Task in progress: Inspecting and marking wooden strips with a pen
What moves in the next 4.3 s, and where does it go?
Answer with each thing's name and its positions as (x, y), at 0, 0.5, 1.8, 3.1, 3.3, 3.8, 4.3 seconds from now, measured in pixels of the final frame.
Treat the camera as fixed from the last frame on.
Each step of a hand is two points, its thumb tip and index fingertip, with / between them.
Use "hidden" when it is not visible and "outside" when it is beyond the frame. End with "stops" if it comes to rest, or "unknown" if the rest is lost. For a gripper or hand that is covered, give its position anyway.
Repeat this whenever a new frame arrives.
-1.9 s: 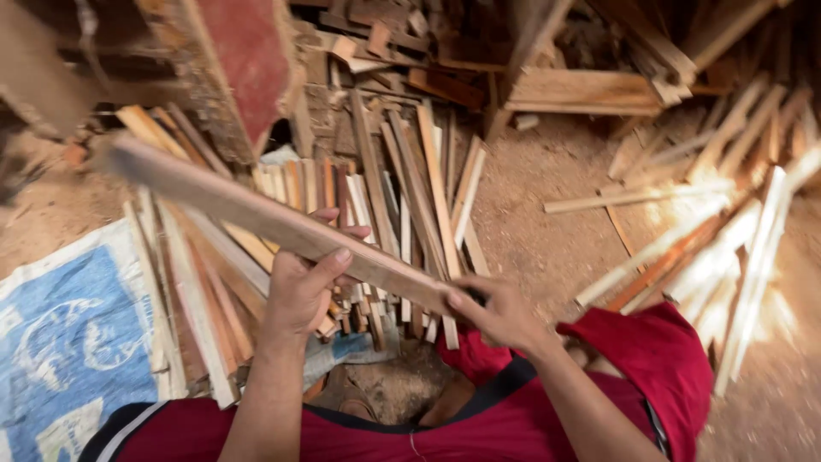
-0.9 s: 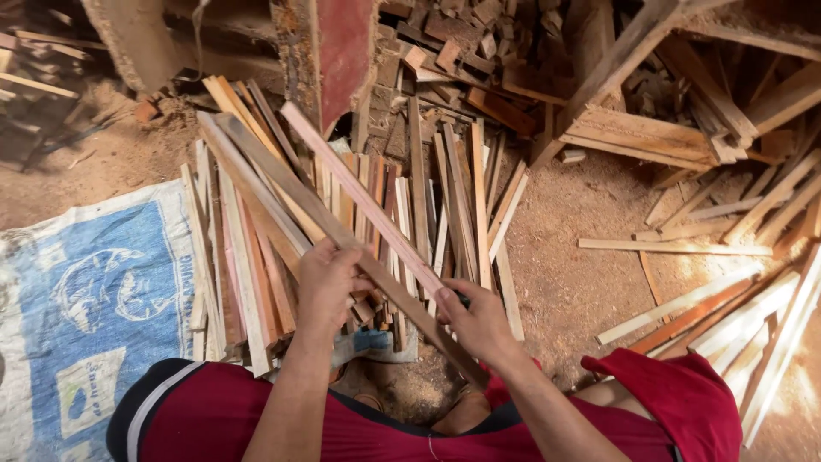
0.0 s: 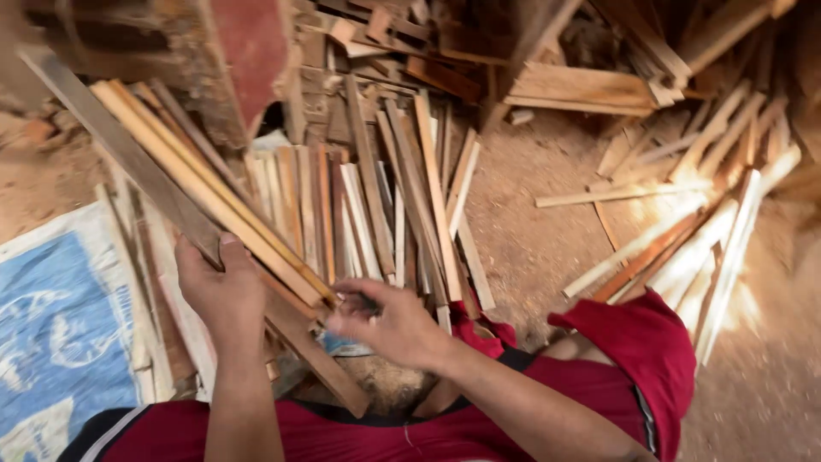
wide grey-brown wooden slat with a dark end: (199, 231) (445, 151) (504, 115) (326, 214) (308, 202) (327, 243) (333, 239)
dark green pen: (366, 305) hidden (518, 285) (487, 285) (491, 278) (525, 265) (514, 264)
pale pink wooden strip: (259, 231) (234, 248) stops
orange-brown wooden strip: hidden hidden (404, 184) (333, 204) (307, 184) (335, 229) (342, 225)
left hand: (226, 234)/(205, 221) (449, 259)/(437, 242) (427, 248)/(409, 207) (434, 280)/(431, 249) (424, 270)/(422, 238) (385, 266)/(380, 239) (426, 278)/(416, 245)
right hand: (329, 327)/(338, 291) (441, 269)/(459, 263) (491, 285)/(496, 255) (463, 313)/(464, 284) (457, 318)/(471, 270) (561, 253)/(517, 244) (552, 251)/(504, 242)

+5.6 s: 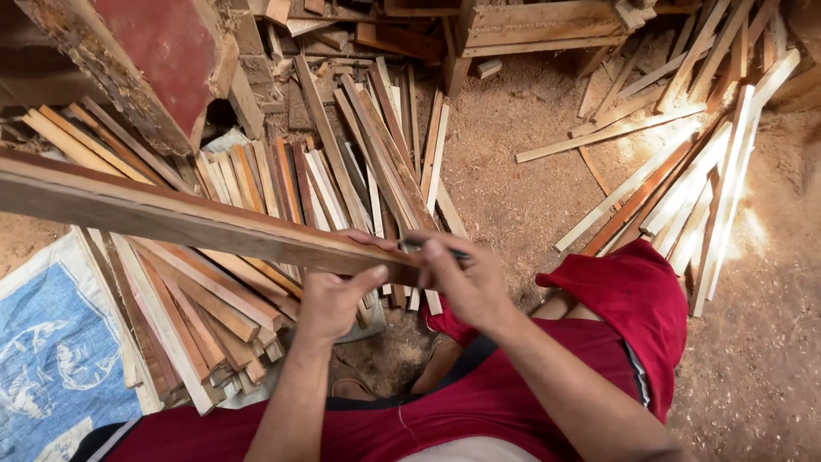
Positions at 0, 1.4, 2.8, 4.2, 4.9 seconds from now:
wide grey-brown wooden slat with a dark end: (205, 231) (308, 236) (264, 238) (182, 252) (210, 190)
dark green pen: (439, 250) (432, 223) (408, 251) hidden hidden
orange-brown wooden strip: (205, 205) (313, 216) (269, 216) (172, 196) (131, 250)
left hand: (389, 273)/(372, 245) (382, 269)/(370, 240) (387, 271)/(380, 247) (217, 259)/(214, 252) (273, 225)/(274, 233)
right hand: (429, 245)/(407, 236) (428, 218)/(405, 209) (380, 247)/(365, 252) (281, 271)/(275, 261) (334, 342)/(338, 267)

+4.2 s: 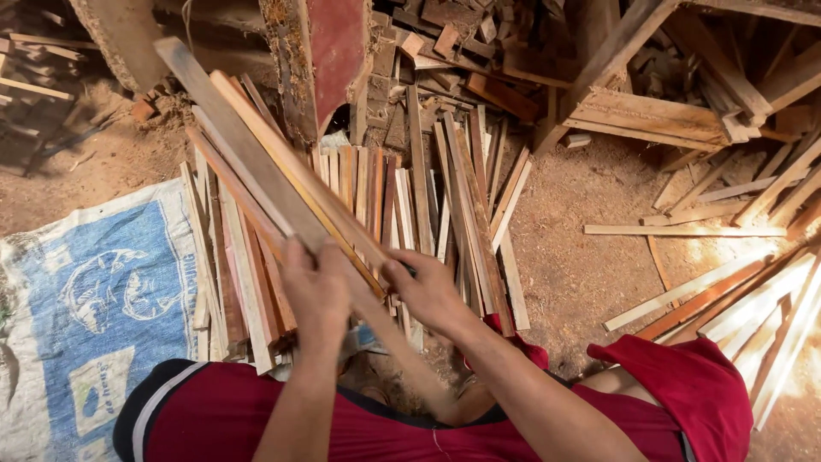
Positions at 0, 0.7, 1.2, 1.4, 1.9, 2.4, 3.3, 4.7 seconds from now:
wide grey-brown wooden slat with a dark end: (305, 228) (354, 183) (487, 177) (489, 185) (492, 192) (502, 200) (503, 149) (453, 131)
dark green pen: hidden hidden hidden hidden (517, 287) (524, 285) (537, 283) (537, 288)
orange-brown wooden strip: (308, 180) (277, 214) (301, 226) (263, 226) (320, 158) (317, 148) stops
tan wooden strip: hidden hidden hidden hidden hidden (462, 210) (450, 140) (393, 165)
left hand: (331, 243)/(327, 236) (392, 227)/(390, 234) (390, 194)/(374, 179) (344, 188)/(281, 149) (384, 250)/(394, 234) (487, 296)/(475, 299) (487, 220)/(484, 206) (489, 263)/(485, 248)
right hand: (385, 268)/(377, 259) (420, 346)/(430, 280) (509, 297)/(521, 266) (505, 287)/(516, 263) (500, 288)/(511, 270) (503, 285)/(516, 269) (515, 285)/(530, 259) (511, 291)/(529, 265)

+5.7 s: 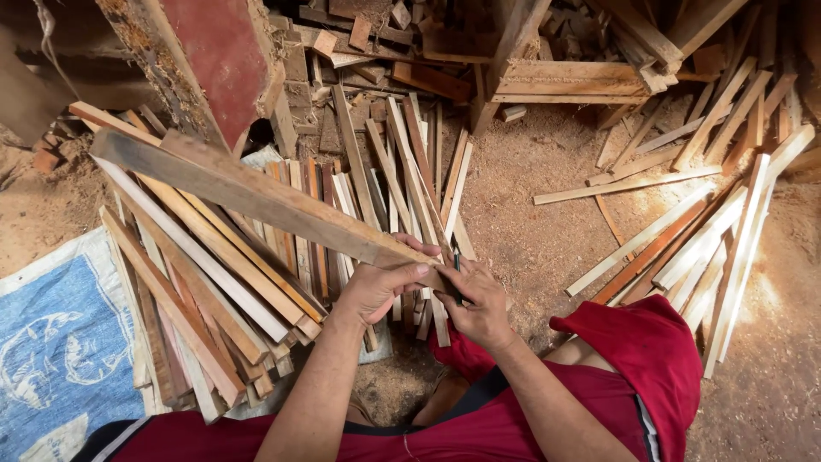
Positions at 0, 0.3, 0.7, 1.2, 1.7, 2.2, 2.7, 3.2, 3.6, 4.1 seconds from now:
wide grey-brown wooden slat with a dark end: (269, 208) (278, 208) (262, 205) (302, 224) (282, 215) (261, 221) (264, 228) (244, 217) (262, 226) (270, 227)
dark green pen: (457, 264) (459, 267) (469, 264) (491, 246) (507, 252) (467, 285) (480, 272) (443, 266) (494, 277) (488, 281)
tan wooden strip: (289, 195) (284, 199) (269, 194) (310, 211) (290, 202) (271, 199) (272, 212) (253, 198) (271, 203) (279, 209)
left hand: (427, 269)/(417, 249) (418, 266)/(406, 245) (394, 253)/(383, 230) (370, 249)/(363, 225) (434, 275)/(424, 254) (447, 288)/(437, 264) (408, 268)/(394, 243) (436, 298)/(425, 287) (429, 279)/(418, 255) (347, 241)/(336, 205)
right hand: (436, 291)/(440, 270) (439, 289)/(442, 268) (440, 287)/(450, 258) (532, 238)/(484, 227) (499, 239)/(489, 222) (448, 277)/(434, 279) (471, 269)/(461, 274) (425, 259)/(407, 255) (477, 264)/(459, 266) (465, 285)/(464, 268)

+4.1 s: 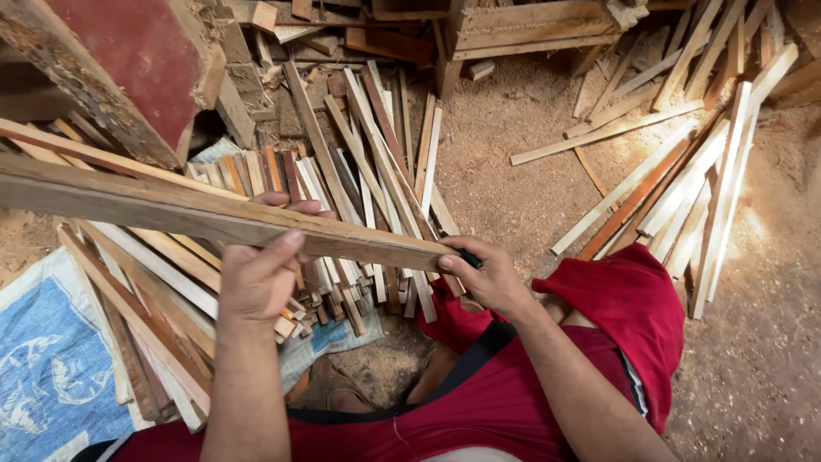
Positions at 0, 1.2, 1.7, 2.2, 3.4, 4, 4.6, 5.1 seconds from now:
wide grey-brown wooden slat with a dark end: (218, 228) (251, 220) (223, 230) (220, 226) (217, 235) (219, 241) (316, 250) (303, 242)
dark green pen: (464, 255) (429, 254) (443, 256) (451, 260) (431, 261) (453, 261) (410, 258) (442, 258)
tan wooden strip: (224, 208) (257, 201) (229, 214) (226, 208) (223, 214) (226, 222) (320, 228) (307, 225)
left hand: (303, 234)/(286, 196) (398, 272)/(383, 244) (313, 242)/(295, 219) (323, 243)/(305, 216) (375, 265)/(358, 241) (347, 259)/(325, 236) (412, 281)/(402, 281) (395, 264)/(375, 239)
right hand: (441, 262)/(438, 244) (405, 241)/(381, 239) (425, 277)/(422, 255) (432, 276)/(430, 256) (411, 257)/(400, 267) (429, 254)/(420, 262) (372, 242)/(351, 247) (402, 295)/(419, 237)

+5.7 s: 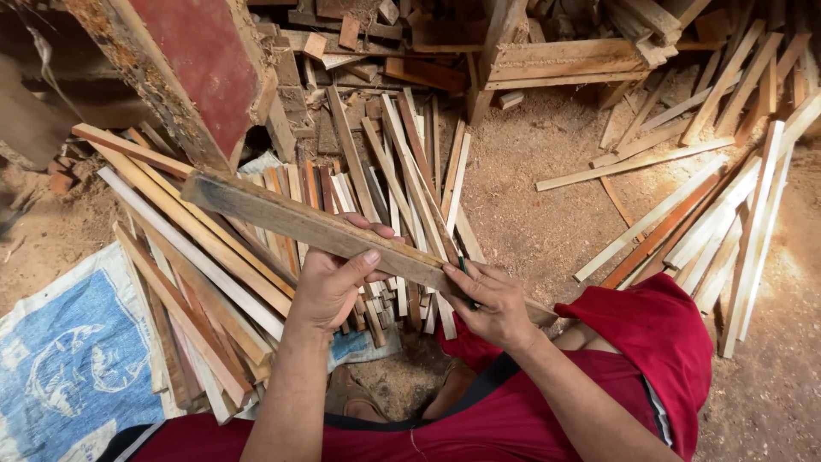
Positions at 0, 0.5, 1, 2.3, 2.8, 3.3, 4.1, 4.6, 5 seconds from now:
wide grey-brown wooden slat with a dark end: (366, 250) (361, 251) (361, 259) (353, 255) (324, 254) (338, 216) (205, 287) (284, 181) (408, 191)
dark green pen: (463, 272) (461, 272) (410, 252) (445, 255) (479, 270) (469, 287) hidden hidden hidden
tan wooden strip: (366, 235) (366, 237) (363, 238) (357, 235) (326, 236) (346, 204) (232, 271) (231, 281) (231, 281)
left hand: (377, 249)/(365, 222) (379, 251)/(365, 228) (432, 286)/(424, 279) (431, 290)/(428, 279) (390, 266)/(376, 240) (398, 263)/(391, 253) (199, 274)/(198, 263) (319, 226)/(313, 204) (443, 268)/(431, 257)
right hand: (449, 289)/(446, 271) (445, 294)/(445, 272) (376, 237)/(352, 234) (414, 254)/(398, 252) (461, 271)/(451, 275) (445, 282)/(438, 286) (263, 292)/(250, 278) (386, 325)/(383, 289) (443, 272)/(453, 258)

